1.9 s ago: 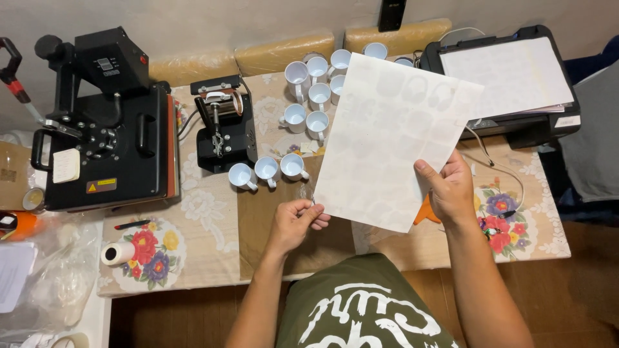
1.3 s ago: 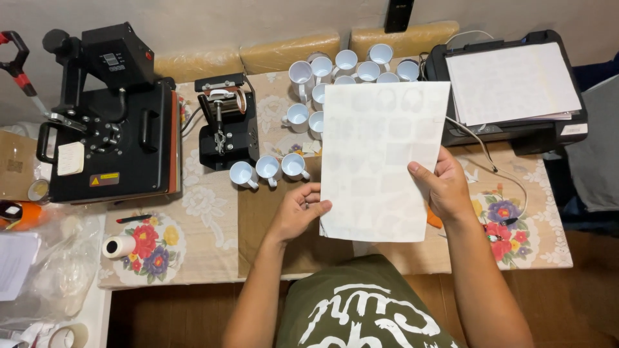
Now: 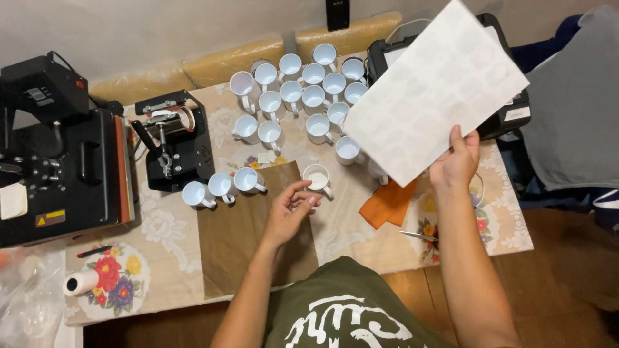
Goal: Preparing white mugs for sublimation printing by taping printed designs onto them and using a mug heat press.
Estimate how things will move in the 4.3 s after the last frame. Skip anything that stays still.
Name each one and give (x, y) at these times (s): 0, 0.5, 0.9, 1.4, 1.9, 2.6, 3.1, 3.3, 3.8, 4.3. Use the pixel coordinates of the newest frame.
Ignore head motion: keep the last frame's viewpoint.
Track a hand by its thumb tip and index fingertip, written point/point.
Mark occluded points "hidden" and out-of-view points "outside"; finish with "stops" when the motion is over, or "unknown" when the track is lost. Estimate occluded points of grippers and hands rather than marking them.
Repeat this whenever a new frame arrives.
white printed transfer sheet: (435, 94) (454, 73) (453, 73) (448, 78) stops
left hand: (313, 200)/(311, 183) (299, 234)/(297, 227) (300, 235)/(301, 233) (280, 251)/(281, 249) (234, 269)/(236, 263) (216, 258)/(219, 254) (227, 239)/(229, 236) (232, 237)/(233, 234) (234, 244)/(236, 241) (225, 243)/(227, 245)
right hand: (459, 125)/(463, 123) (466, 99)/(465, 104) (462, 100)/(469, 107) (426, 124)/(436, 119) (277, 253)/(276, 248) (316, 213)/(330, 205) (281, 199)/(281, 193) (264, 201)/(266, 186) (259, 217)/(261, 201) (379, 206)/(412, 213)

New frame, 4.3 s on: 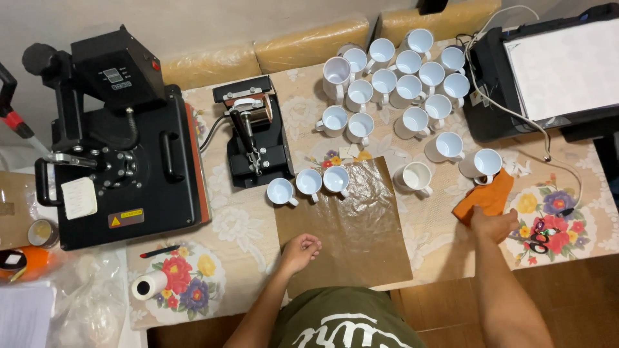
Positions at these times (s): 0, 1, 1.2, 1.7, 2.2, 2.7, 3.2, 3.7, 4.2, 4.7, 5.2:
orange cloth: (484, 198) (465, 235) (372, 258) (329, 244) (347, 236) (355, 229) (371, 221) (373, 225) (358, 225) stops
small green and white wrapper: (546, 232) (546, 232) (546, 232) (546, 232) (546, 232) (546, 232) (540, 221) (534, 224) (458, 219) (382, 276) (324, 287)
left hand: (320, 243)/(320, 244) (354, 247)/(339, 217) (368, 245)/(349, 210) (343, 233)/(331, 235) (356, 249)/(339, 228) (360, 240)/(356, 232) (379, 231)/(371, 228) (382, 235)/(367, 232) (408, 240)/(398, 221) (369, 271)/(365, 262) (314, 275)/(315, 281)
right hand: (478, 204)/(514, 212) (498, 255)/(499, 245) (374, 256)/(378, 252) (348, 277)/(361, 236) (429, 236)/(441, 222) (544, 236)/(545, 230) (540, 227)/(543, 215) (526, 219)/(529, 218) (454, 214)/(458, 211) (387, 257)/(385, 258) (349, 261)/(347, 267)

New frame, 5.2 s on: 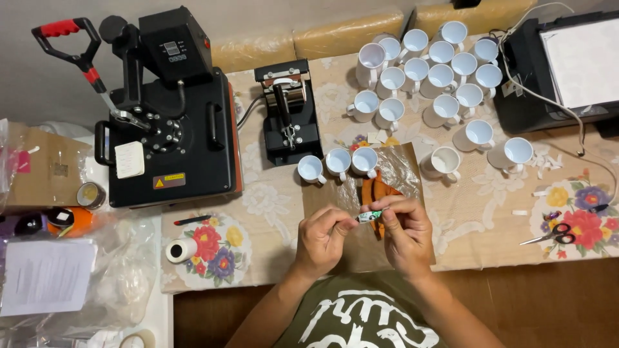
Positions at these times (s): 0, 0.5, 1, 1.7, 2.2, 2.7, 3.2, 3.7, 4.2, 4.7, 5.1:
small green and white wrapper: (368, 217) (376, 215) (401, 203) (393, 203) (389, 203) (397, 192) (474, 181) (521, 174) (552, 169) (559, 170) (559, 170)
left hand: (353, 217)/(353, 226) (361, 204)/(360, 212) (388, 204)/(380, 212) (388, 203)/(383, 207) (369, 194)/(367, 196) (372, 187)/(368, 190) (376, 201)/(375, 193) (399, 214)/(393, 213) (423, 228)/(411, 222) (429, 225)/(415, 219) (370, 183)/(359, 182)
right hand: (386, 209)/(384, 215) (364, 222)/(373, 205) (383, 212)/(379, 209) (378, 212)/(374, 218) (389, 211)/(388, 227) (498, 307)/(511, 317) (375, 237)/(361, 190) (472, 200)/(460, 205) (556, 165)/(551, 176) (513, 183)/(511, 185) (410, 207)/(408, 203)

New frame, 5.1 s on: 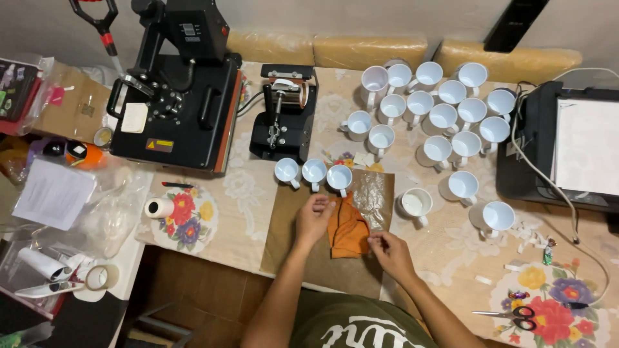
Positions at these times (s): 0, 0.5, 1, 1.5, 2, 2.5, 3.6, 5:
orange cloth: (348, 229) (340, 227) (288, 171) (258, 193) (322, 227) (342, 239) (326, 233) (303, 162)
left hand: (334, 205)/(326, 200) (279, 164)/(276, 162) (271, 157)/(279, 142) (259, 209)/(263, 187) (283, 226)/(278, 218) (315, 229)/(326, 212) (287, 220)/(291, 218) (273, 171)/(270, 161)
right hand: (368, 241)/(369, 236) (339, 237)/(346, 229) (286, 192)/(304, 159) (268, 187)/(263, 183) (374, 241)/(374, 237) (379, 251)/(394, 242) (320, 249)/(329, 247) (302, 161)/(324, 146)

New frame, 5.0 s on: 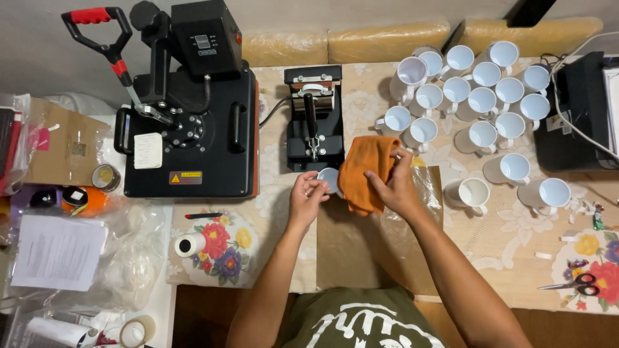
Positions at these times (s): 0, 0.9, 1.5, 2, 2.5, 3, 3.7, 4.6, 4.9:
orange cloth: (369, 172) (335, 162) (336, 167) stops
left hand: (325, 184)/(316, 174) (313, 85)/(320, 104) (314, 95)/(322, 106) stops
right hand: (367, 171)/(390, 151) (331, 165)/(326, 131) (325, 171)/(330, 138) stops

